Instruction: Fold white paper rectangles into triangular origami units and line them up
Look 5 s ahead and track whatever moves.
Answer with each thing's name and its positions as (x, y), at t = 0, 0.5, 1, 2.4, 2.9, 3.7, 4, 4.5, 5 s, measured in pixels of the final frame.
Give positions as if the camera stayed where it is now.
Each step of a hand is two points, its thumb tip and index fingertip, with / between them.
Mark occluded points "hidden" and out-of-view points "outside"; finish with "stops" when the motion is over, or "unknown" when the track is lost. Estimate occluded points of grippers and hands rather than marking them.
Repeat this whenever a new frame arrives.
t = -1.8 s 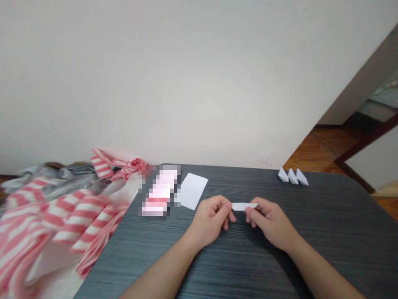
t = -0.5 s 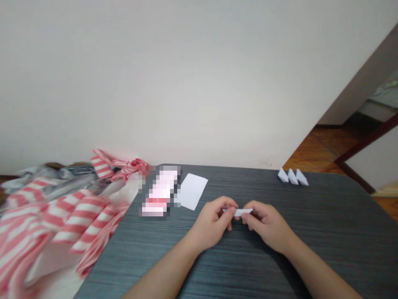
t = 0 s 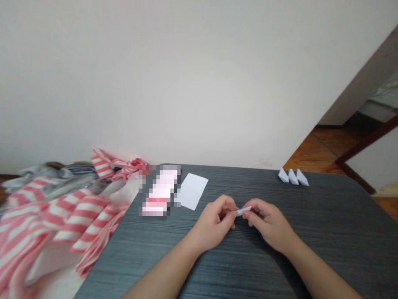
white folded paper origami unit: (242, 211) (241, 210) (241, 211) (235, 205) (234, 205) (233, 202) (234, 208) stops
right hand: (244, 213)/(242, 216) (244, 213)/(241, 215) (244, 213)/(240, 216) (246, 217)/(239, 213) (246, 218)/(238, 212) (245, 218)/(235, 207) (246, 213)/(237, 215) (246, 212)/(241, 216) (244, 212)/(241, 217)

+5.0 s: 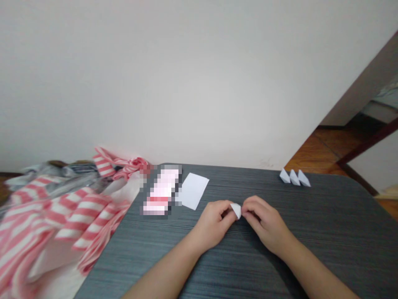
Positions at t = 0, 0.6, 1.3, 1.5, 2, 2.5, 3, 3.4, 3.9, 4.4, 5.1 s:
left hand: (236, 212)/(239, 220) (235, 213)/(239, 219) (236, 214)/(239, 220) (235, 213)/(239, 218) (236, 211)/(241, 214) (235, 212)/(241, 215) (236, 212)/(240, 212) (236, 213)/(241, 215) (241, 215)/(244, 219) (233, 203)/(235, 203) (233, 200)/(235, 205)
right hand: (245, 212)/(242, 217) (245, 212)/(242, 217) (244, 213)/(242, 217) (244, 214)/(240, 219) (244, 218)/(235, 213) (243, 220)/(235, 217) (246, 215)/(238, 212) (244, 217)/(236, 215) (247, 214)/(240, 207) (248, 211)/(243, 210) (248, 211)/(243, 212)

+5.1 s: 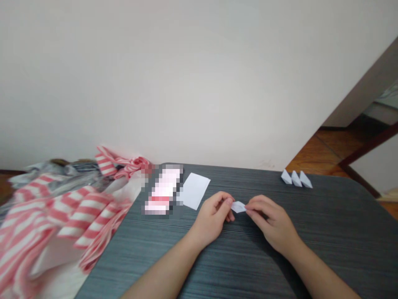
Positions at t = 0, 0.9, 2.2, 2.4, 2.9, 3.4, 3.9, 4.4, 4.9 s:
white folded paper origami unit: (238, 207) (244, 206) (323, 177) (323, 177) (323, 177) (319, 180) stops
left hand: (233, 200)/(235, 205) (234, 199)/(236, 206) (238, 201)/(238, 201) (238, 201)/(239, 201) (238, 202)/(240, 202) (237, 205)/(238, 203) (205, 192)/(206, 185) (203, 193)/(202, 195) (198, 191)/(199, 195)
right hand: (249, 211)/(244, 212) (252, 211)/(249, 212) (326, 187)/(323, 189) (326, 187)/(322, 189) (326, 187)/(323, 190) (306, 182)/(304, 184) (250, 208)/(245, 195) stops

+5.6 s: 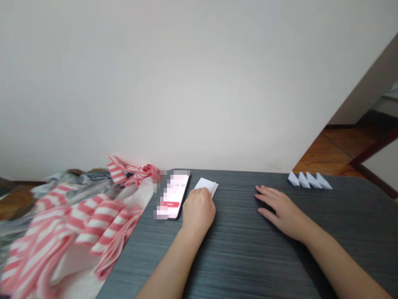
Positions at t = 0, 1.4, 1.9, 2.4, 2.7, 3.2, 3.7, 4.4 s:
white rectangular paper sheet: (204, 191) (248, 207) (248, 213) (249, 214) (254, 210) stops
left hand: (208, 194)/(208, 199) (240, 202)/(238, 201) (238, 201)/(242, 204) (244, 209)/(246, 205) (244, 206)/(244, 200) (241, 202)/(246, 214) (246, 209)/(247, 217) (245, 210)/(248, 220)
right hand: (261, 210)/(254, 198) (256, 207)/(261, 212) (262, 209)/(251, 209) (256, 209)/(249, 201) (259, 205)/(252, 204) stops

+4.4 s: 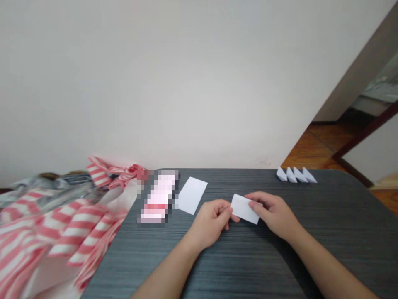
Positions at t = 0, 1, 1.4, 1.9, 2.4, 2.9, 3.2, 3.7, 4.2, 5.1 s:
white rectangular paper sheet: (245, 208) (249, 219) (250, 220) (251, 219) (250, 220) (247, 219) (247, 220) (246, 217) (244, 215) (242, 211)
left hand: (234, 209)/(237, 219) (236, 217)/(241, 228) (236, 217)/(242, 228) (239, 215)/(240, 229) (239, 218)/(239, 229) (236, 214)/(237, 231) (236, 214)/(238, 232) (235, 212)/(236, 229) (235, 210)/(234, 223) (233, 207)/(233, 217)
right hand: (249, 204)/(244, 201) (244, 205)/(243, 213) (246, 203)/(245, 212) (246, 202)/(245, 211) (244, 204)/(243, 213) (242, 208)/(239, 215) (243, 206)/(242, 216) (245, 206)/(245, 217) (247, 206)/(249, 218) (251, 203)/(252, 214)

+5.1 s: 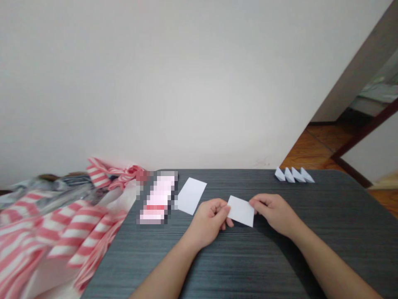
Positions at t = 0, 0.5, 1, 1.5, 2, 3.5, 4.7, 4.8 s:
white rectangular paper sheet: (241, 211) (242, 211) (242, 211) (244, 220) (239, 210) stops
left hand: (232, 207)/(232, 217) (232, 206)/(231, 216) (232, 205)/(231, 216) (234, 209)/(232, 223) (234, 209)/(230, 224) (234, 207)/(233, 202) stops
right hand: (250, 203)/(251, 214) (251, 201)/(257, 214) (251, 202)/(256, 214) (247, 210)/(244, 215) (244, 209)/(250, 212) (243, 211)/(247, 222) (244, 210)/(251, 222) (244, 210)/(251, 221)

